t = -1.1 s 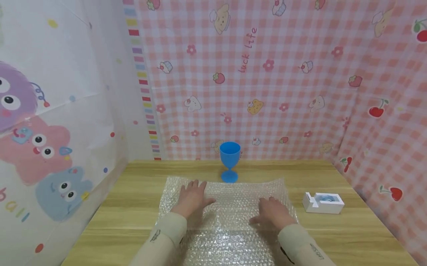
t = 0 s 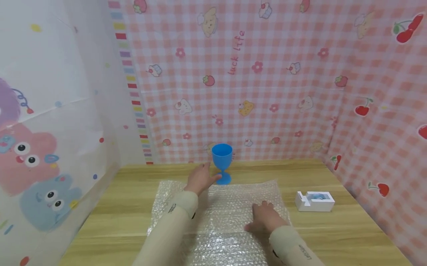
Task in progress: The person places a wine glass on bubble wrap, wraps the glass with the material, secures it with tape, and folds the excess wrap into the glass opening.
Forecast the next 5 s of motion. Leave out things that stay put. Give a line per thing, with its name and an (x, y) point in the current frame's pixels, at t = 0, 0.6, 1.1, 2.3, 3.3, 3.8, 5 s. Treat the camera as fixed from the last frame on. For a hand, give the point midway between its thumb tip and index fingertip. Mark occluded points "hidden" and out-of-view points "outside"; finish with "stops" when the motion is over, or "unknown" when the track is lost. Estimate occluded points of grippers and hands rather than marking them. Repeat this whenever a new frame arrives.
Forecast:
blue plastic wine glass: (222, 161) (222, 160) (223, 160) (197, 156) (175, 202) (164, 221) (163, 228)
left hand: (214, 167) (218, 159) (219, 154) (195, 145) (174, 186) (164, 203) (160, 211)

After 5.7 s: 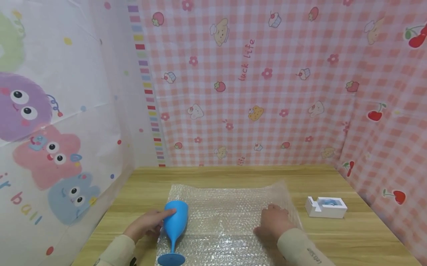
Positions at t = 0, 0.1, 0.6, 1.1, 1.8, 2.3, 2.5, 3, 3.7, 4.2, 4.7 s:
blue plastic wine glass: (175, 227) (175, 227) (179, 226) (180, 225) (186, 225) (189, 225) (190, 226) (194, 226) (197, 225) (200, 225) (202, 226)
clear bubble wrap sheet: (229, 229) (229, 229) (234, 229) (236, 228) (236, 227) (238, 227) (238, 227) (241, 226) stops
left hand: (171, 212) (172, 212) (176, 212) (179, 210) (176, 208) (177, 204) (180, 210) (187, 208) (190, 206) (196, 206) (201, 205)
right hand: (259, 222) (258, 222) (207, 224) (189, 230) (190, 227) (191, 228) (193, 228) (196, 225) (199, 220) (204, 218) (207, 214)

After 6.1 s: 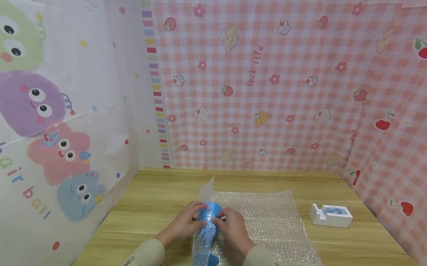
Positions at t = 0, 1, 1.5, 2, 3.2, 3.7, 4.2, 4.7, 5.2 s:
blue plastic wine glass: (208, 228) (211, 228) (213, 229) (214, 229) (216, 230) (216, 229) stops
left hand: (208, 210) (211, 212) (214, 213) (214, 212) (215, 213) stops
right hand: (213, 215) (216, 213) (218, 214) (218, 213) (220, 213) (220, 213) (222, 213) stops

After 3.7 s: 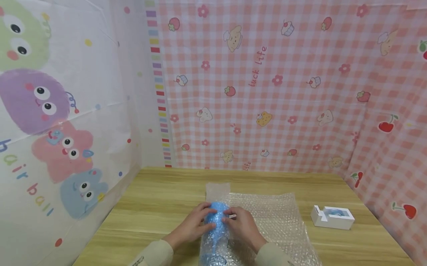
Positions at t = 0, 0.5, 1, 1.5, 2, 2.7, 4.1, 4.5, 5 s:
left hand: (216, 214) (219, 215) (217, 212) (219, 213) (223, 214) stops
right hand: (221, 213) (223, 213) (223, 213) (226, 214) (228, 216) (230, 216) (233, 218) (231, 216) (231, 215)

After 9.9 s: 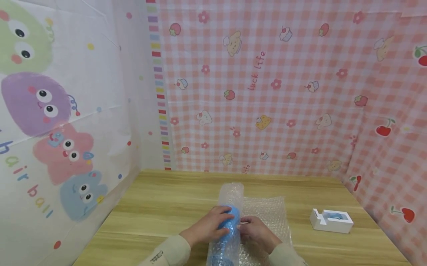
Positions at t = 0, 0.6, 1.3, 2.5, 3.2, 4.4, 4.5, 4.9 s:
clear bubble wrap sheet: (241, 231) (241, 231) (239, 231) (239, 231) (239, 230) (235, 230) (235, 230) (231, 229)
left hand: (230, 219) (231, 217) (230, 218) (227, 218) (229, 221) (226, 214) (225, 213) (218, 214)

